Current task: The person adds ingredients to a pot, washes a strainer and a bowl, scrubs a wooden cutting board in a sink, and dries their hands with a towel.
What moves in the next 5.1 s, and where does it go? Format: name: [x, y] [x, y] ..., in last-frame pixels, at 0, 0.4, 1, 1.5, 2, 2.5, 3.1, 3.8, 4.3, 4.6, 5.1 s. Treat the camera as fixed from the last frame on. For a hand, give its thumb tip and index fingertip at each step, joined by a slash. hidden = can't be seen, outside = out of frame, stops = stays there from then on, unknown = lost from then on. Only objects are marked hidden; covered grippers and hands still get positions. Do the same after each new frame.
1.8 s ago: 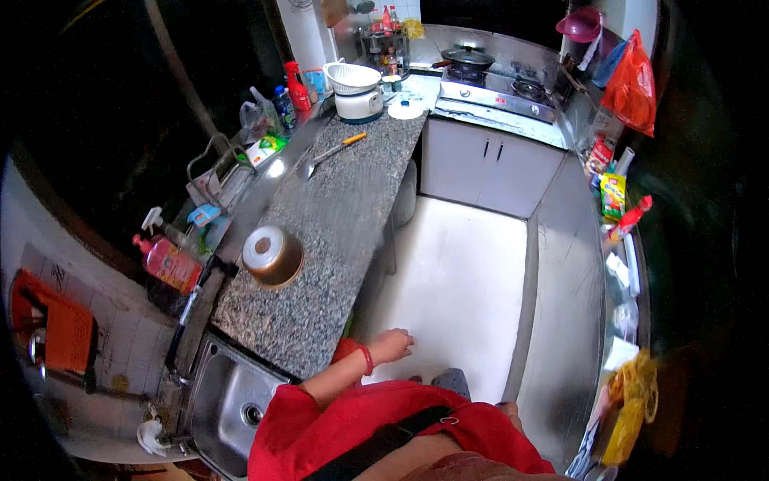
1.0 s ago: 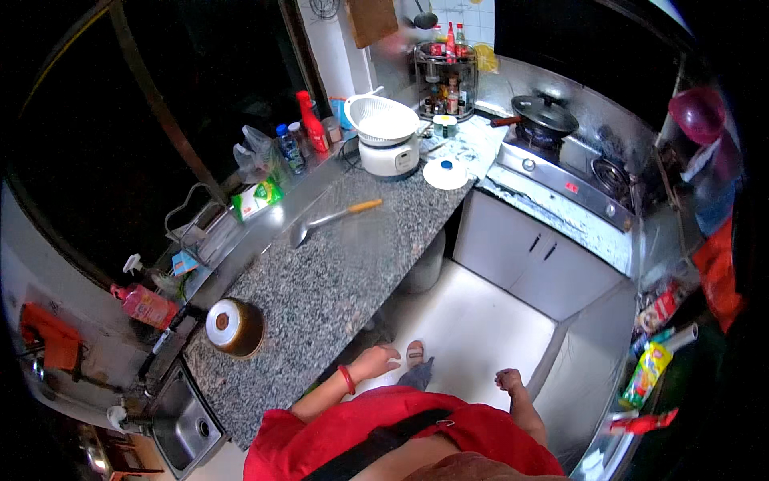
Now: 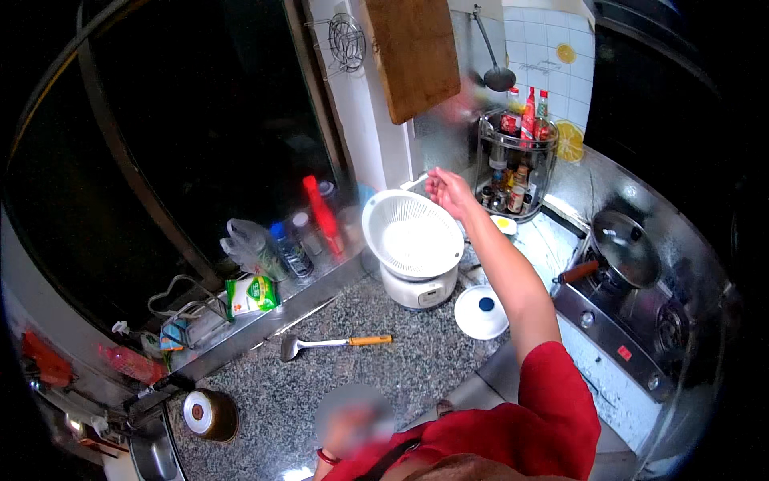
wooden cutting board: [412, 51] [412, 51] [408, 42] [415, 43] [426, 41] [447, 33] [456, 21] [493, 7] [274, 241] [234, 439] outside
left hand: [364, 416]/[365, 412] [377, 407]/[379, 403] [387, 403]/[388, 401] [381, 407]/[382, 404] [379, 411]/[380, 409] [374, 413]/[375, 412] [382, 414]/[382, 412] [394, 396]/[393, 392] [266, 395]/[239, 338] [281, 469]/[266, 449] outside
right hand: [439, 171]/[432, 176] [426, 113]/[422, 124] [421, 101]/[414, 113] [427, 105]/[419, 111] [441, 102]/[429, 97] [460, 90]/[454, 78] [487, 66]/[481, 55] [534, 50]/[515, 36] [392, 277]/[356, 255] [345, 398]/[321, 387] outside

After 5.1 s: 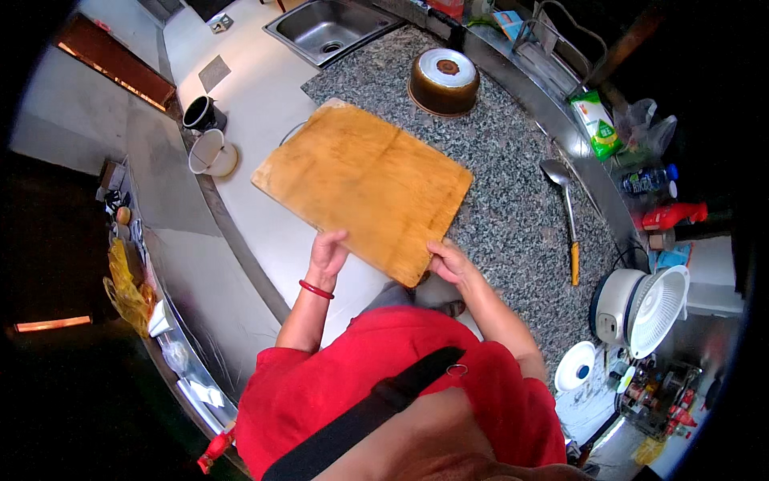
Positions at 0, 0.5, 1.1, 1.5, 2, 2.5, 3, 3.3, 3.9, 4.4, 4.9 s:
wooden cutting board: [364, 189] [312, 194] [322, 100] [342, 84] [360, 99] stops
left hand: [343, 232]/[348, 212] [294, 218]/[297, 199] [293, 144]/[299, 131] [301, 125]/[307, 114] [341, 140]/[346, 134] [373, 182]/[374, 180] [435, 280]/[430, 285] [438, 282]/[439, 280] [463, 303]/[461, 299] [459, 310]/[458, 306] [453, 326]/[448, 323]
right hand: [431, 243]/[417, 233] [478, 271]/[470, 264] [467, 281]/[464, 275] [434, 262]/[434, 259] [420, 302]/[420, 299] [404, 421]/[405, 419] outside outside outside outside outside

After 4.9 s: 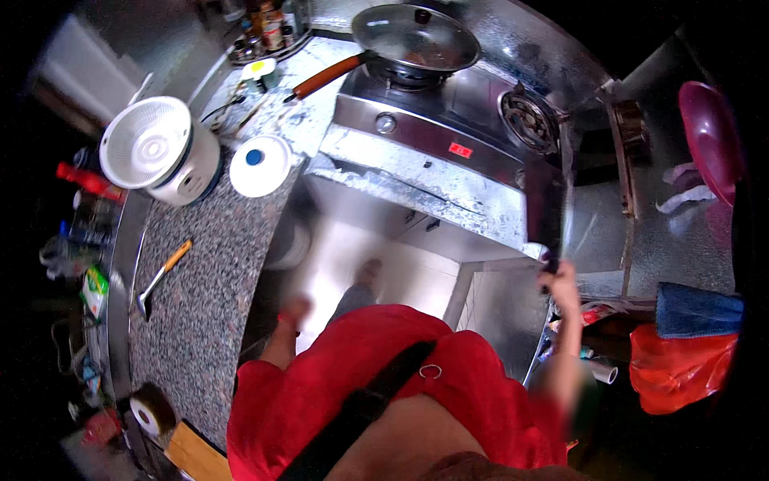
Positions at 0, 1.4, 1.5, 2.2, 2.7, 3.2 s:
cleaver with black handle: [547, 222] [197, 455] stops
left hand: [312, 302]/[313, 306] [315, 461]/[318, 458] [318, 466]/[321, 464] [263, 430]/[269, 432] [268, 393]/[273, 399] [289, 363]/[289, 364]
right hand: [545, 275]/[550, 263] [220, 441]/[214, 435] [214, 443]/[212, 439] [239, 415]/[235, 412] [425, 331]/[427, 334] [421, 346]/[423, 347]

